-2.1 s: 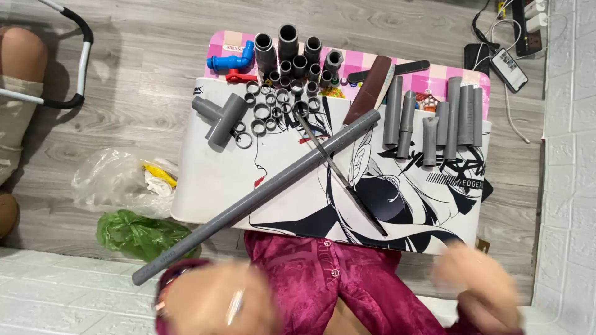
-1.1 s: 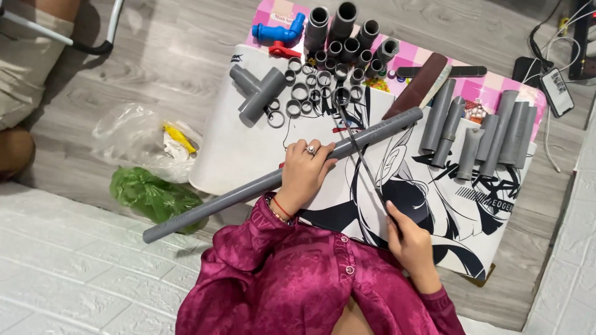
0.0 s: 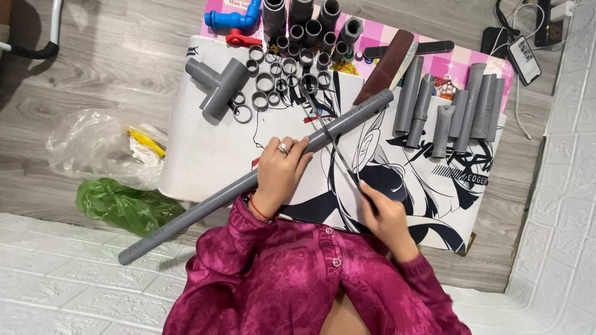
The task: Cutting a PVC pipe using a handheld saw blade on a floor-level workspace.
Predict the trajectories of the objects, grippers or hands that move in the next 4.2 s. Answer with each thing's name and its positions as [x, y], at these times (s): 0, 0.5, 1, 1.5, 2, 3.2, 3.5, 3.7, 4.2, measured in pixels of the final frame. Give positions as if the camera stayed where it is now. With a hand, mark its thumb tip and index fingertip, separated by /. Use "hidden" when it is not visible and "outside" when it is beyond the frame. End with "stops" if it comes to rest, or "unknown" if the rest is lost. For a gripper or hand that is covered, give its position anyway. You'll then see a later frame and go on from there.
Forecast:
black-handled hand saw: [345, 160] [333, 160] [344, 152] [338, 144] [343, 153] [339, 156] [343, 163] [333, 150] [346, 159]
right hand: [366, 199]/[362, 186] [368, 203]/[364, 190] [372, 204]/[369, 189] [362, 198]/[357, 185] [373, 207]/[368, 194] [374, 206]/[366, 192] [385, 215]/[378, 200] [372, 202]/[366, 189] [383, 204]/[378, 190]

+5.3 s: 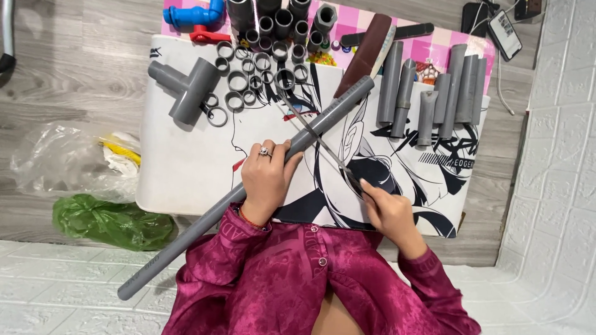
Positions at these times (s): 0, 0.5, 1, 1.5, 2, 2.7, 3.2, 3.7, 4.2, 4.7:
black-handled hand saw: [332, 154] [338, 158] [349, 167] [370, 149] [383, 137] [389, 112] [376, 127] [348, 164] [340, 163] [340, 163]
right hand: [367, 194]/[360, 181] [371, 198]/[364, 184] [384, 205]/[381, 192] [401, 192]/[399, 181] [407, 189]/[403, 171] [411, 171]/[409, 153] [400, 185]/[397, 168] [386, 209]/[376, 192] [382, 213]/[369, 193] [382, 209]/[368, 190]

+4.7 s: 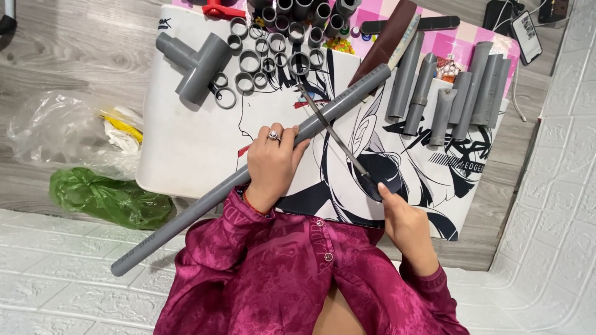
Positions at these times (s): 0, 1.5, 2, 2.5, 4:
black-handled hand saw: [348, 154] [335, 140] [334, 137] [335, 140] [344, 155]
right hand: [387, 203]/[376, 183] [368, 187]/[355, 165] [371, 189]/[357, 167] [373, 193]/[358, 170] [379, 199]/[366, 179]

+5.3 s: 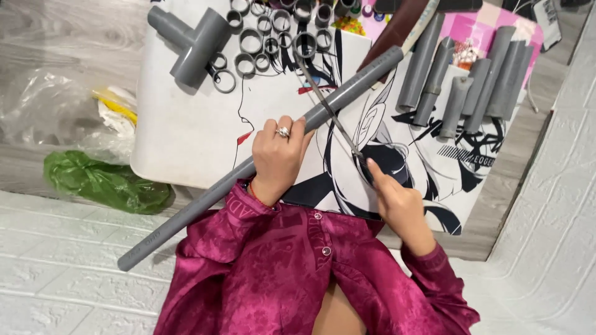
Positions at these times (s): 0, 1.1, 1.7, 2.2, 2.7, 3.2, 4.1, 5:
long gray PVC pipe: [261, 160] [259, 159] [256, 156] [258, 159] [267, 157] [265, 154] [253, 145] [238, 143]
black-handled hand saw: [342, 129] [357, 153] [339, 124] [338, 128] [343, 133] [352, 148] [343, 143] [344, 150]
left hand: [314, 124]/[299, 124] [312, 124]/[299, 120] [309, 119]/[296, 117] [312, 121]/[298, 117] [315, 125]/[301, 120] [312, 122]/[298, 120] [297, 129]/[283, 115] [292, 129]/[281, 113]
right hand: [381, 180]/[366, 160] [393, 198]/[378, 177] [379, 179]/[364, 159] [376, 180]/[362, 158] [385, 184]/[370, 165] [393, 191]/[379, 172] [375, 194]/[375, 184] [374, 200]/[373, 191]

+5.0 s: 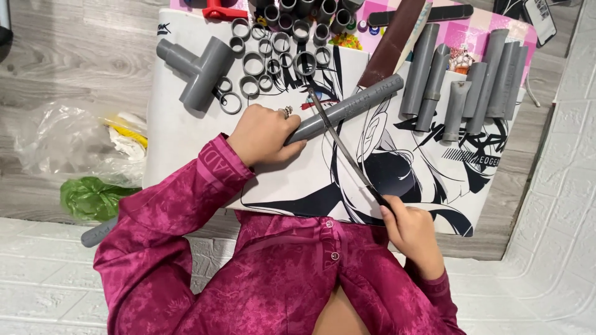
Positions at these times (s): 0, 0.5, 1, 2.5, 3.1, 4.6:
long gray PVC pipe: [247, 159] [254, 165] [260, 171] [274, 175] stops
black-handled hand saw: [351, 160] [376, 170] [430, 132] [391, 136] [384, 135] [383, 153]
left hand: [298, 142]/[287, 128] [307, 145]/[294, 143] [311, 152]/[298, 146] [313, 153]/[297, 141] stops
right hand: [384, 209]/[382, 199] [419, 215]/[421, 207] [464, 195]/[466, 182] [407, 197]/[401, 192] [406, 194]/[409, 178] [413, 198]/[416, 185]

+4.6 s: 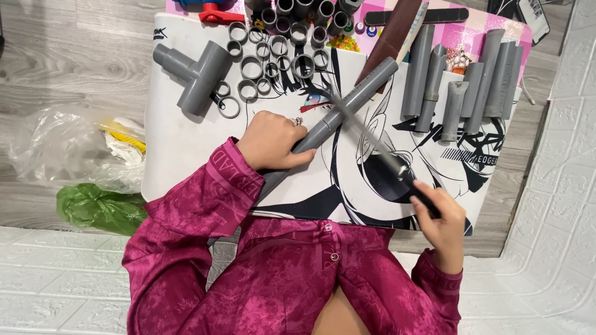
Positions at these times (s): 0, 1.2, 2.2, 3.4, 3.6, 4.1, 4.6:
long gray PVC pipe: [271, 175] [273, 176] [273, 174] [254, 153] [247, 152] stops
black-handled hand saw: [381, 152] [421, 141] [432, 142] [392, 124] [393, 121] stops
pink lap table with anime mat: [333, 106] [333, 106] [333, 106] [333, 106] [333, 106] [338, 83] [337, 80]
left hand: [310, 152]/[293, 141] [310, 148]/[292, 140] [309, 147]/[290, 139] [315, 140]/[307, 105] [311, 164]/[287, 138] [179, 126]/[131, 110] [189, 124]/[139, 111]
right hand: [412, 196]/[414, 183] [430, 195]/[435, 182] [436, 191]/[444, 178] [416, 179]/[429, 164] [414, 177]/[432, 160] [488, 159]/[495, 155] [498, 140]/[487, 146]

